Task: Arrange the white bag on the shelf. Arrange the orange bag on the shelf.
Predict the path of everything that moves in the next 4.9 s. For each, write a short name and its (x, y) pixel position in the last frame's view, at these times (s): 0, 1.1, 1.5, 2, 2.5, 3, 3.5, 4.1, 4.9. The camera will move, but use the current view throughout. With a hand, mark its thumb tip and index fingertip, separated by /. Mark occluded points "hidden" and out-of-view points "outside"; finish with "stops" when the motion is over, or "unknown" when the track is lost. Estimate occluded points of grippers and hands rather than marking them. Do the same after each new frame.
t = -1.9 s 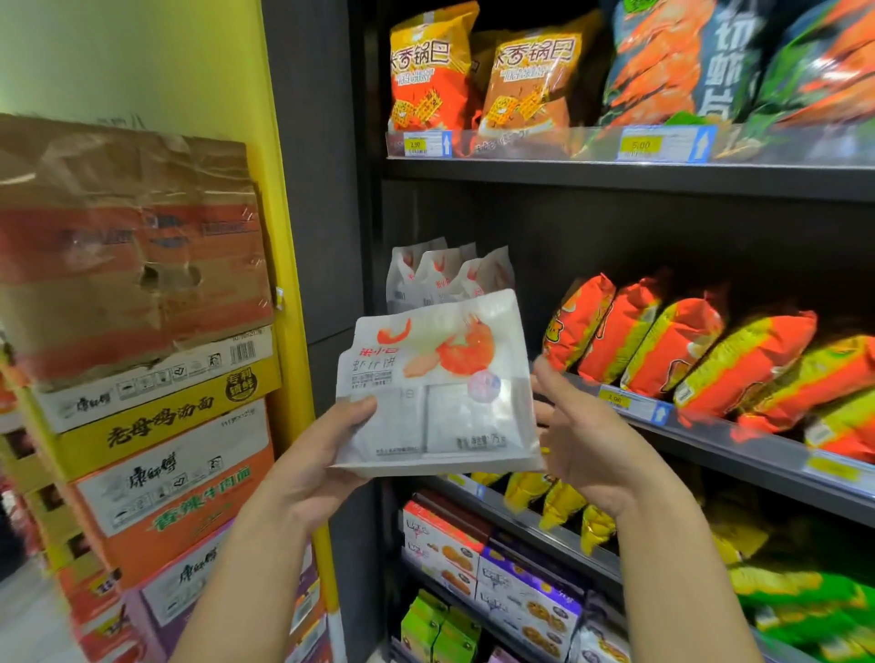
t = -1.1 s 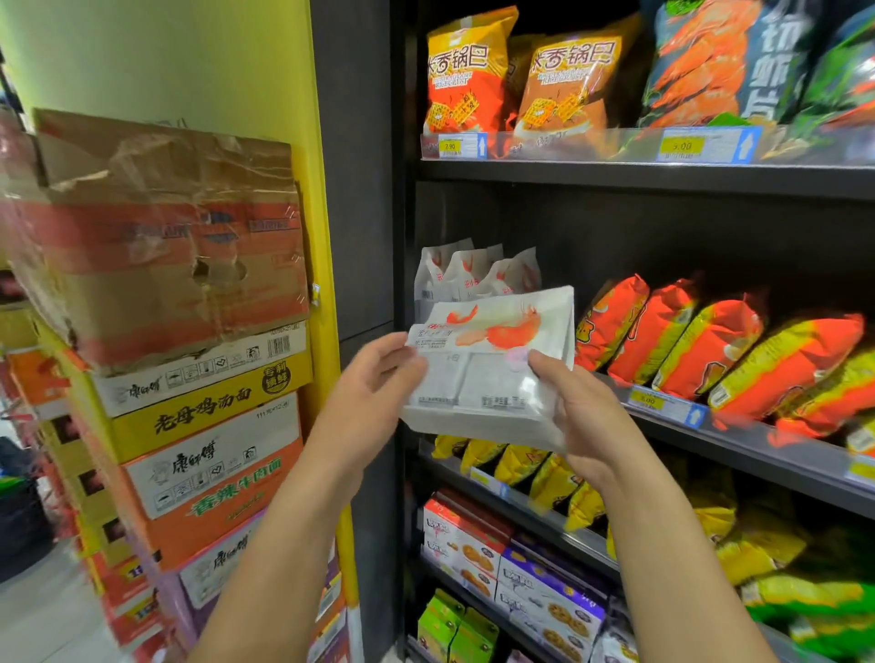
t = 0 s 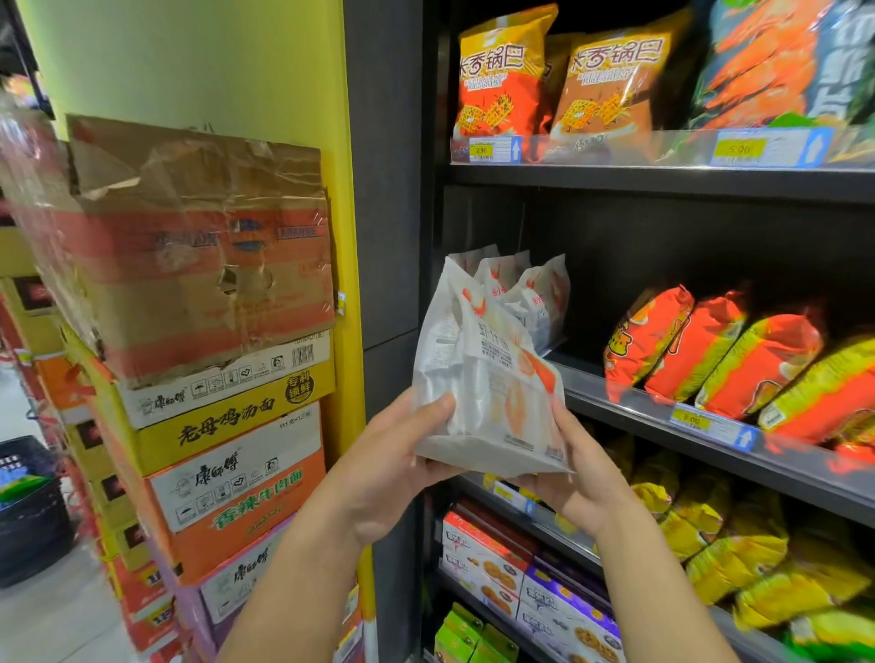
white shrimp cracker bag: (489, 376) (462, 371) (488, 365) (556, 291) (604, 268) (598, 291) (605, 295) (569, 319) (569, 319)
orange potato sticks bag: (647, 338) (647, 338) (647, 338) (647, 338) (647, 338) (647, 338) (647, 338) (654, 325) (611, 302)
left hand: (453, 400)/(468, 379) (412, 413)/(405, 384) (458, 425)/(431, 373) (543, 341)/(504, 304) (592, 313)/(557, 283) (588, 329)/(550, 302) (596, 331)/(554, 299) (646, 354)/(622, 312) (602, 315)/(595, 288)
right hand: (545, 401)/(517, 401) (530, 382)/(513, 376) (558, 382)/(546, 371) (640, 331)/(635, 286) (701, 347)/(674, 322) (683, 324)/(655, 302) (678, 317)/(647, 286) (724, 338)/(718, 315) (668, 302)/(686, 281)

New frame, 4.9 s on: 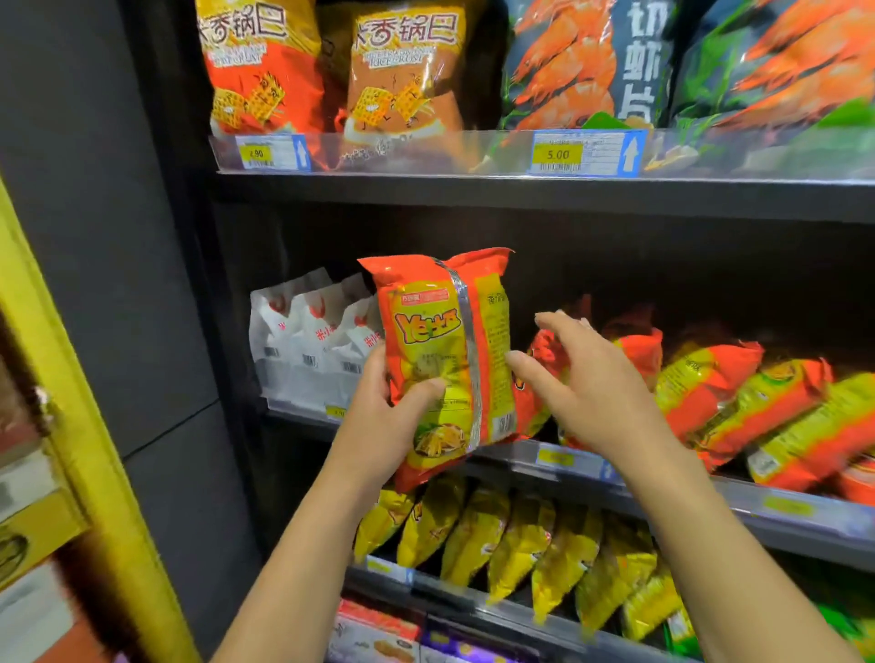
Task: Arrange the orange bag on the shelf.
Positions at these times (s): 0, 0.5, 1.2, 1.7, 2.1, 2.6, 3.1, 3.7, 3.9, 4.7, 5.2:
orange potato sticks bag: (444, 362) (440, 492) (429, 607) (390, 608) (411, 632) (415, 641) outside (410, 639) (389, 648) (379, 634) (382, 638)
left hand: (439, 375)/(426, 338) (428, 483)/(437, 449) (412, 521)/(426, 514) (346, 548)/(410, 563) (400, 611)/(391, 548) outside/(370, 558) (369, 610)/(396, 620) (340, 593)/(338, 543) (406, 641)/(386, 554) (356, 625)/(383, 574) (374, 606)/(383, 567)
right hand: (511, 356)/(528, 314) (482, 444)/(463, 428) (462, 538)/(449, 525) (531, 548)/(460, 561) (425, 629)/(439, 579) outside/(452, 587) (415, 593)/(436, 546) (417, 591)/(426, 563) (413, 581)/(410, 555) (430, 618)/(406, 586) (403, 622)/(413, 582)

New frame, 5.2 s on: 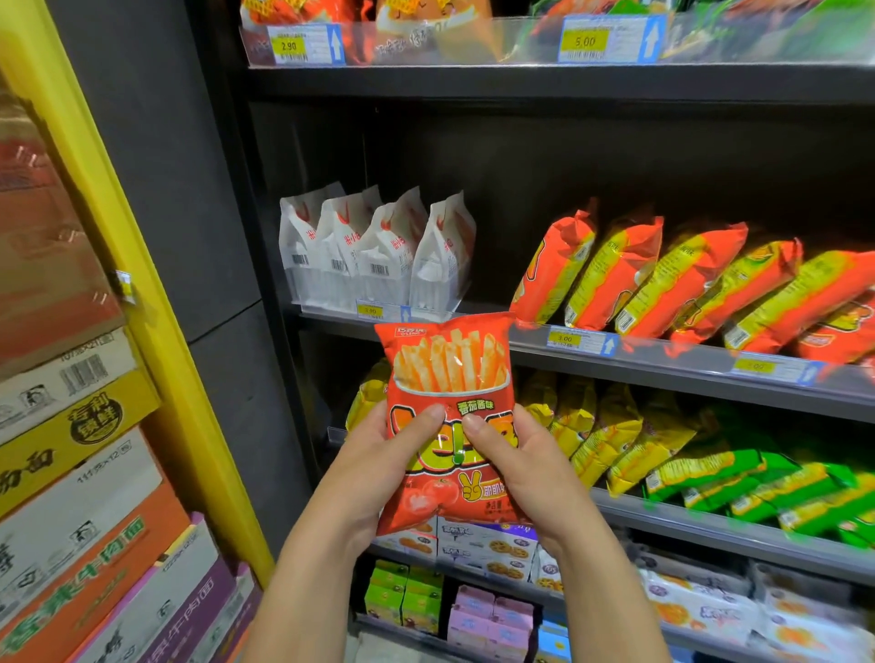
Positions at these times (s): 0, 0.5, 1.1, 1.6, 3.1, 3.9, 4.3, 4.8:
orange potato sticks bag: (451, 424) (450, 312) (484, 228) (494, 234) (478, 258) stops
orange potato sticks bag: (554, 268) (554, 268) (554, 268) (554, 268) (554, 244) (482, 291) (486, 360) (475, 400)
left hand: (442, 408)/(440, 394) (462, 315)/(429, 297) (501, 231)/(457, 214) (510, 237)/(468, 225) (561, 247)/(503, 203) (487, 297)/(468, 276) (468, 344)/(465, 333) (425, 342)/(447, 350)
right hand: (465, 416)/(464, 403) (521, 310)/(535, 282) (578, 251)/(546, 207) (597, 250)/(561, 214) (583, 223)/(567, 191) (531, 271)/(547, 240) (518, 336)/(494, 333) (512, 378)/(480, 378)

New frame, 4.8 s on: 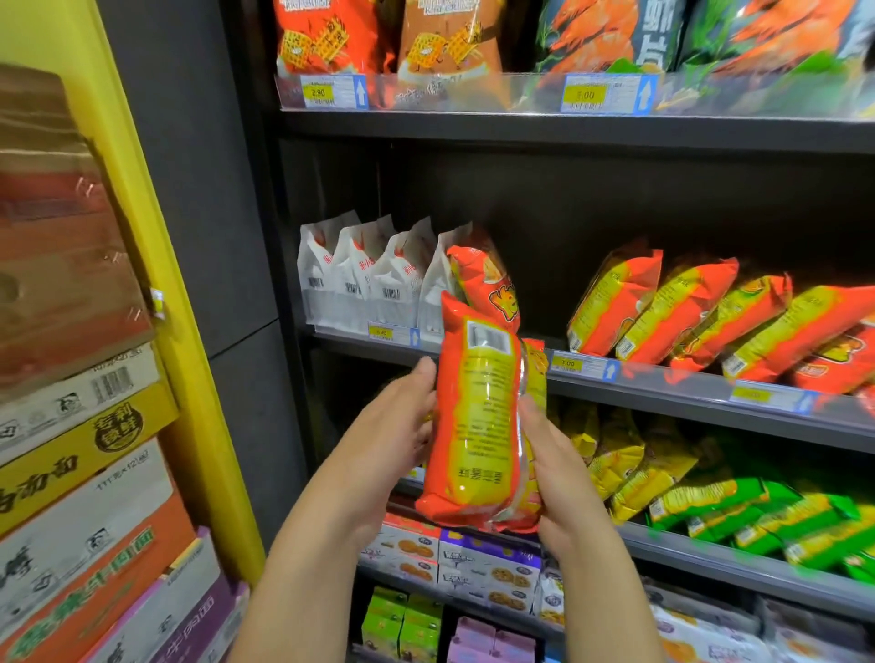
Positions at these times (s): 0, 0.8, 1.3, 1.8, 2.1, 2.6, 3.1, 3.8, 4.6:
orange potato sticks bag: (481, 417) (468, 419) (470, 425) (466, 443) (468, 457) (461, 448) (444, 418) (455, 407) (519, 314)
left hand: (437, 360)/(456, 369) (454, 389)/(444, 381) (421, 482)/(422, 408) (446, 435)/(427, 409) (451, 407)/(436, 437) (428, 418)/(415, 410) (480, 430)/(447, 381) (434, 413)/(441, 396) (531, 325)/(502, 304)
right hand: (517, 397)/(486, 397) (514, 393)/(477, 397) (483, 481)/(484, 438) (490, 413)/(476, 423) (496, 398)/(485, 425) (479, 412)/(458, 419) (468, 394)/(458, 377) (488, 401)/(466, 398) (582, 320)/(586, 288)

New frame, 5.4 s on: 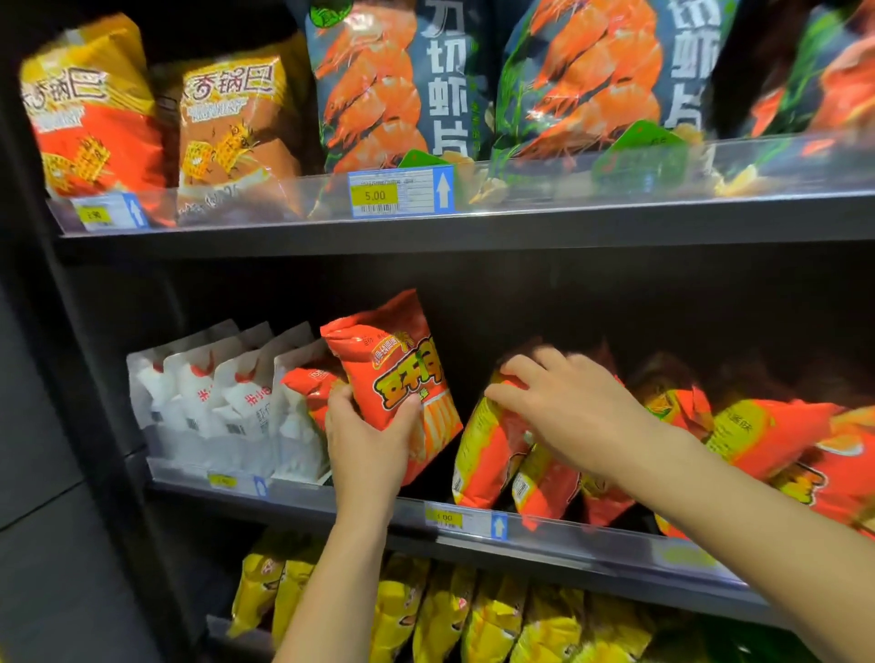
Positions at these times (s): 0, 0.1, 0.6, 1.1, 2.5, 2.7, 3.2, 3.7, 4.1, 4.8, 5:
orange potato sticks bag: (396, 385) (402, 387) (397, 409) (408, 409) stops
orange potato sticks bag: (491, 444) (491, 444) (491, 444) (493, 418) outside outside outside outside outside outside outside
left hand: (418, 391)/(365, 379) (423, 396)/(373, 384) (425, 424)/(360, 420) (479, 427)/(420, 382) outside/(125, 631) outside outside outside outside outside outside
right hand: (519, 408)/(472, 369) (524, 402)/(472, 368) (550, 432)/(499, 391) (539, 403)/(499, 353) outside outside outside outside outside outside outside

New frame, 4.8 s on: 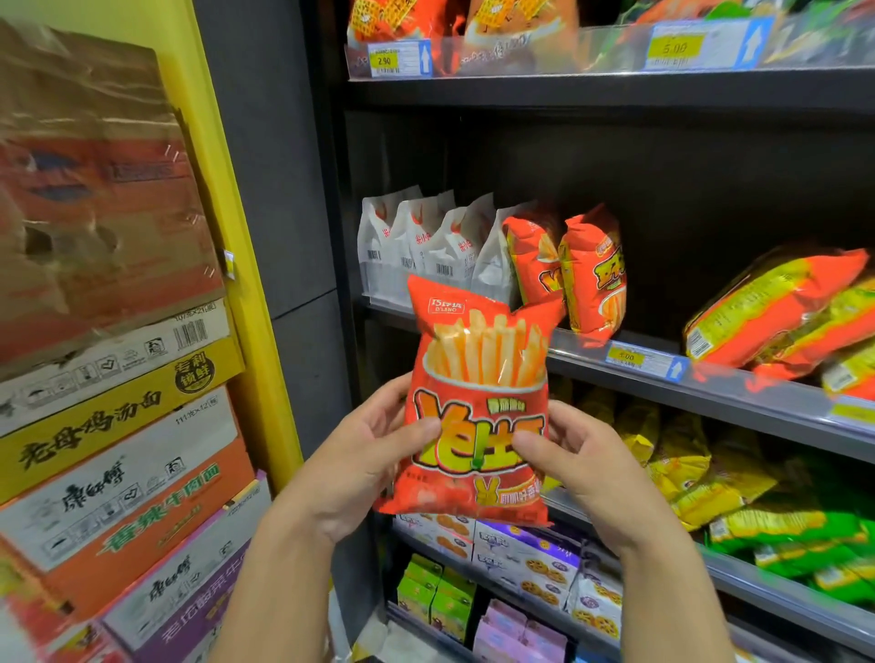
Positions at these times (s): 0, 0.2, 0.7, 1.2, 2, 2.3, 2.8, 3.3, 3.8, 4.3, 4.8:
orange potato sticks bag: (477, 403) (475, 431) (480, 426) (478, 394) (447, 380) (476, 380) (587, 339) (689, 257) (694, 254) (668, 277) (726, 261)
orange potato sticks bag: (770, 308) (770, 308) (770, 308) (770, 308) (770, 308) (770, 308) (770, 308) (770, 308) (770, 308) (770, 308) (801, 296)
left hand: (449, 425)/(443, 382) (443, 401)/(459, 406) (450, 415)/(447, 396) (480, 390)/(465, 355) (428, 404)/(439, 376) (450, 400)/(453, 370) (579, 370)/(560, 339) (692, 280)/(647, 249) (704, 271)/(656, 254) (683, 306)/(626, 282) (770, 287)/(707, 250)
right hand: (516, 439)/(504, 414) (515, 403)/(488, 422) (513, 404)/(482, 411) (504, 394)/(483, 380) (497, 399)/(476, 381) (518, 407)/(516, 373) (642, 377)/(634, 340) (795, 335)/(790, 263) (850, 319)/(803, 281) (832, 303)/(800, 280) (835, 280)/(810, 249)

